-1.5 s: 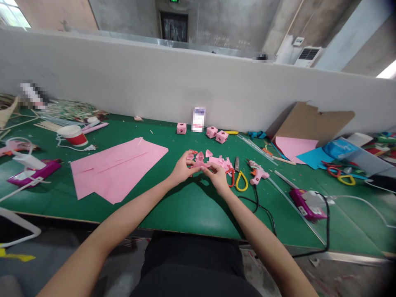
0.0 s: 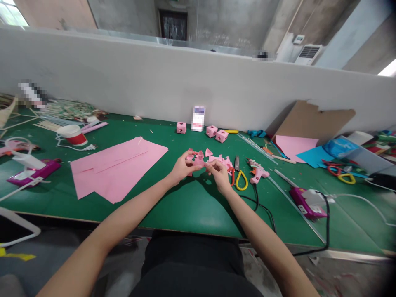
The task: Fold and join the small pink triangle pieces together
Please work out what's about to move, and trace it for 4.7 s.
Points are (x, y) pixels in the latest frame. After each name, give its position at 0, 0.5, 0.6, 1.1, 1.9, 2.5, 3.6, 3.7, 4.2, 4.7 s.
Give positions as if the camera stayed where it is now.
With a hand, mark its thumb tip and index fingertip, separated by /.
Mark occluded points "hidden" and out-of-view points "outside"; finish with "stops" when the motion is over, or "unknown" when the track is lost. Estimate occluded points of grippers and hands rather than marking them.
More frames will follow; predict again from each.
right hand: (206, 163)/(207, 168) (204, 165)/(204, 163) (205, 164)/(205, 163) (208, 162)/(209, 167) (199, 169)/(201, 172) (198, 170)/(202, 173) (205, 164)/(204, 166) stops

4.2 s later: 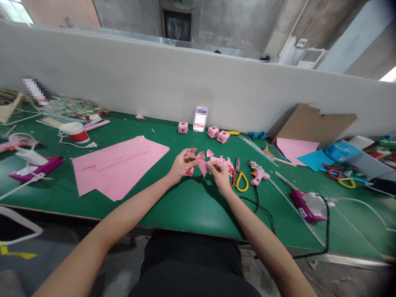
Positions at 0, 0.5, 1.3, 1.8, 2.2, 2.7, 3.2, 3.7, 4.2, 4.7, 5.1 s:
left hand: (200, 161)/(196, 151) (201, 162)/(195, 151) (193, 152)/(191, 148) (197, 158)/(191, 149) (197, 158)/(191, 150) (196, 156)/(191, 150) (204, 165)/(199, 153) (201, 163)/(197, 154) (200, 162)/(196, 153) (200, 162)/(197, 155) (203, 165)/(201, 158)
right hand: (208, 164)/(207, 167) (208, 163)/(207, 166) (207, 164)/(207, 166) (206, 165)/(206, 168) (206, 165)/(205, 167) (205, 164)/(201, 169) (202, 169)/(202, 167) (205, 164)/(206, 174) (203, 168)/(203, 166) (199, 174)/(202, 161) (202, 169)/(202, 165)

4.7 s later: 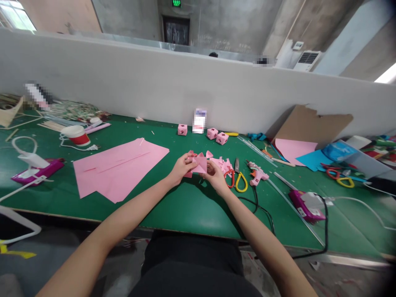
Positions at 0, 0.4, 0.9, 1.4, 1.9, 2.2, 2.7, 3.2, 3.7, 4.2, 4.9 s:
left hand: (199, 163)/(196, 156) (202, 166)/(200, 159) (199, 160)/(198, 157) (203, 168)/(198, 158) (204, 167)/(198, 157) (203, 167)/(198, 156) (203, 167)/(198, 157) (203, 167)/(200, 163) stops
right hand: (199, 175)/(202, 162) (201, 170)/(201, 166) (204, 167)/(204, 168) (205, 166)/(204, 166) (206, 165)/(208, 168) (206, 165)/(208, 168) (206, 165)/(208, 168) (206, 164)/(207, 167) (209, 163)/(209, 164) stops

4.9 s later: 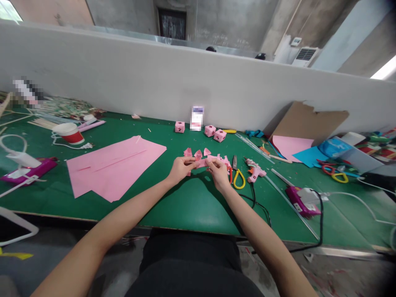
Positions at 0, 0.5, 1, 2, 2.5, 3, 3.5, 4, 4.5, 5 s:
left hand: (201, 164)/(199, 161) (201, 165)/(199, 161) (199, 161)/(194, 156) (200, 164)/(195, 157) (202, 171)/(200, 160) (200, 167)/(197, 157) (200, 166)/(195, 155) (199, 163)/(193, 154) (199, 161)/(192, 153) (197, 159)/(192, 150)
right hand: (207, 160)/(207, 163) (207, 160)/(206, 163) (204, 164)/(201, 159) (202, 164)/(199, 163) (203, 165)/(199, 163) (200, 165)/(201, 162) (200, 166)/(202, 169) (202, 163)/(203, 166) stops

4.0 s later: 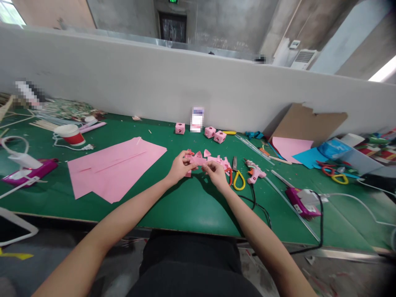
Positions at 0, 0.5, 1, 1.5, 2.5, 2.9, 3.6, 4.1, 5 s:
left hand: (199, 164)/(193, 155) (199, 162)/(192, 154) (197, 161)/(192, 151) (197, 161)/(193, 152) (194, 160)/(190, 151) (199, 165)/(194, 154) (197, 165)/(194, 157) (197, 164)/(201, 161) (199, 165)/(199, 160)
right hand: (202, 164)/(203, 167) (203, 163)/(204, 166) (204, 163)/(205, 166) (205, 163)/(206, 164) (212, 159)/(210, 162) (203, 164)/(205, 171) (208, 160)/(206, 161) (200, 168)/(199, 171) (200, 171)/(201, 169)

